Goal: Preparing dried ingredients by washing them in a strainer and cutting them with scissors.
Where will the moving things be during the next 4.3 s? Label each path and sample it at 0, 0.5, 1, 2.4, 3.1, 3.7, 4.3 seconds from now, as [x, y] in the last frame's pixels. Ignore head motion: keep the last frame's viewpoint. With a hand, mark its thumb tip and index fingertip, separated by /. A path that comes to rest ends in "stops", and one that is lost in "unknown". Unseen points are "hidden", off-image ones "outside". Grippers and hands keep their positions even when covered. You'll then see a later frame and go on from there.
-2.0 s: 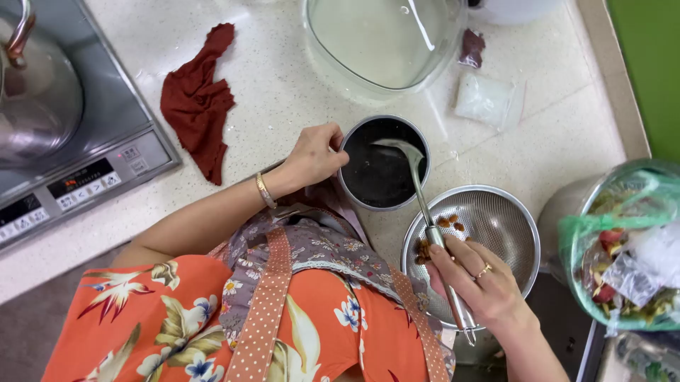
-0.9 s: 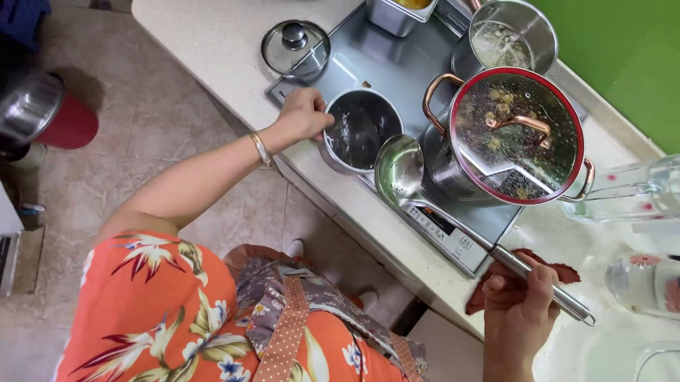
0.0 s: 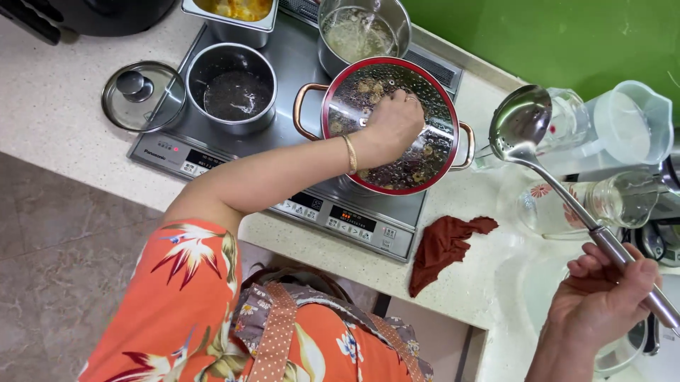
steel ladle: [568, 198] [536, 181] [450, 196] [434, 203] [503, 178] [545, 166] [481, 149]
red-rimmed glass lid: [390, 125] [445, 103] [453, 93] [456, 103] [452, 105] [381, 129] [449, 191]
left hand: [399, 134]/[404, 112] [414, 80]/[416, 76] [408, 74]/[413, 65] [418, 77]/[425, 69] [420, 79]/[424, 76] [390, 132]/[399, 122] [415, 229]/[430, 210]
right hand: [649, 259]/[637, 250] [569, 212]/[575, 206] [441, 194]/[441, 182] [448, 228]/[432, 217] [537, 226]/[541, 215] [602, 233]/[582, 214] [533, 223]/[525, 207]

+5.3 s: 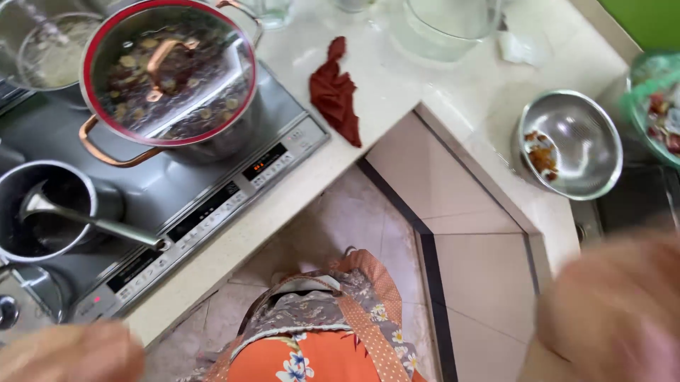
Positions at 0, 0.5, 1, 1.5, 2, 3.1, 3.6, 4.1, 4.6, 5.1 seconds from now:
steel drain basket: hidden [610, 258] [610, 258] [610, 258] [610, 258] [610, 258] [610, 258] [601, 248] [645, 253] outside
brown dishcloth: hidden hidden [592, 258] [592, 258] [592, 258] [592, 258] [592, 258] [592, 258] [592, 258] [616, 234]
small peel scrap: hidden hidden outside outside [611, 253] outside outside stops

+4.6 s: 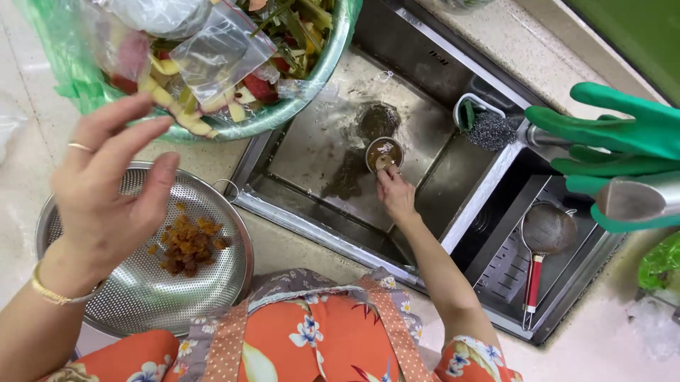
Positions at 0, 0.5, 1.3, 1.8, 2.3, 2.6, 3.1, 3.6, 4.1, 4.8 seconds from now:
perforated steel strainer bowl: [147, 253] [147, 253] [147, 253] [147, 253] [147, 253] [141, 220] [378, 140] [456, 139] [447, 126] [445, 105]
steel drain basket: [384, 156] hidden outside [384, 133] [368, 130] [358, 133] [358, 133] [358, 133] [358, 133] hidden
brown dishcloth: [348, 176] [341, 148] [323, 86] [338, 235] [279, 203] stops
pile of brown dried fruit: [189, 244] [189, 244] [189, 244] [189, 244] [189, 244] [183, 216] [364, 146] [430, 147] [441, 151] [406, 142]
left hand: [174, 155]/[167, 121] [311, 217]/[316, 159] [339, 151]/[332, 104] [334, 246]/[326, 243] [91, 241]/[32, 221] [130, 275]/[136, 267] [324, 177]/[319, 156] [392, 164]/[396, 131] [390, 158]/[388, 118] [385, 150]/[380, 104]
right hand: [383, 182]/[380, 173] [377, 194]/[365, 197] outside [419, 131]/[423, 129] [370, 148]/[367, 142] [431, 157]/[421, 153] [480, 124]/[458, 114] [502, 143]/[555, 88] [397, 148]/[407, 110] [413, 138]/[425, 129]

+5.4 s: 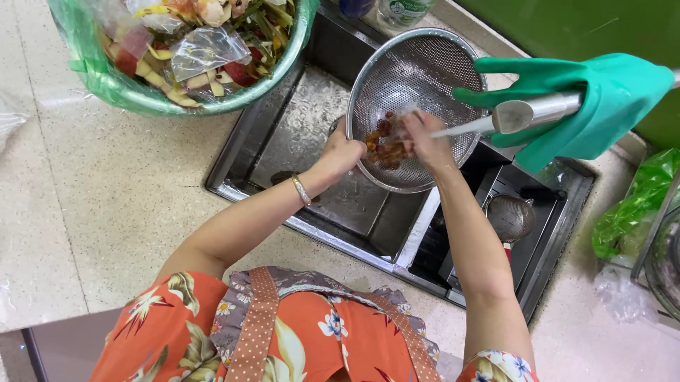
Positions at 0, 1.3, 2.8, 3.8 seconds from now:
perforated steel strainer bowl: [416, 110] [411, 113] [407, 98] [407, 102]
left hand: [365, 152]/[356, 119] [361, 153]/[353, 117] [353, 147]/[343, 110] [354, 152]/[349, 117]
right hand: [409, 114]/[403, 118] [405, 115]/[399, 108] [390, 139]/[396, 127] [413, 96]/[403, 112]

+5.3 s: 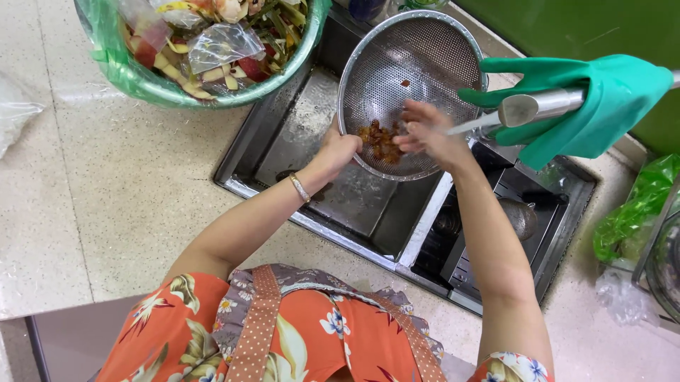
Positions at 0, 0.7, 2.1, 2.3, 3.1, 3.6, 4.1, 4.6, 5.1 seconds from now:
perforated steel strainer bowl: [412, 95] [418, 129] [454, 209] [483, 221] [455, 178] stops
red-handled scissors: hidden hidden hidden hidden [479, 262] [471, 260] [460, 252] [457, 251] [465, 254]
pile of brown dried fruit: [381, 141] [393, 158] [425, 216] [451, 229] [456, 215] stops
left hand: [365, 145]/[352, 112] [365, 162]/[363, 122] [400, 213]/[406, 189] [428, 219]/[433, 195] [440, 191]/[448, 197] [465, 204]/[471, 198] [456, 209]/[453, 186] [441, 197]/[444, 193] [446, 197]/[443, 194]
right hand: [410, 127]/[407, 103] [604, 137]/[618, 119] unknown

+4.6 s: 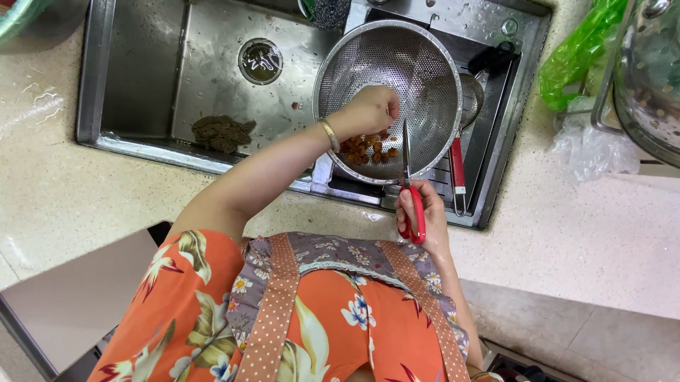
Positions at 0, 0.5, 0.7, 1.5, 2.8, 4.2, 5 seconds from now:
red-handled scissors: [408, 188] [419, 189] [408, 185] [399, 179] [423, 183] [421, 184] [391, 186]
left hand: [391, 125]/[394, 120] [395, 124]/[391, 121] [400, 114]/[399, 115] [387, 124]/[388, 125] [381, 127]/[386, 129] [390, 127]/[394, 125] [382, 138]/[380, 115]
right hand: [404, 189]/[402, 187] [421, 195]/[414, 186] [407, 190]/[401, 177] [389, 183]/[393, 174] [423, 186]/[417, 178] [420, 192]/[413, 181] [380, 192]/[388, 180]

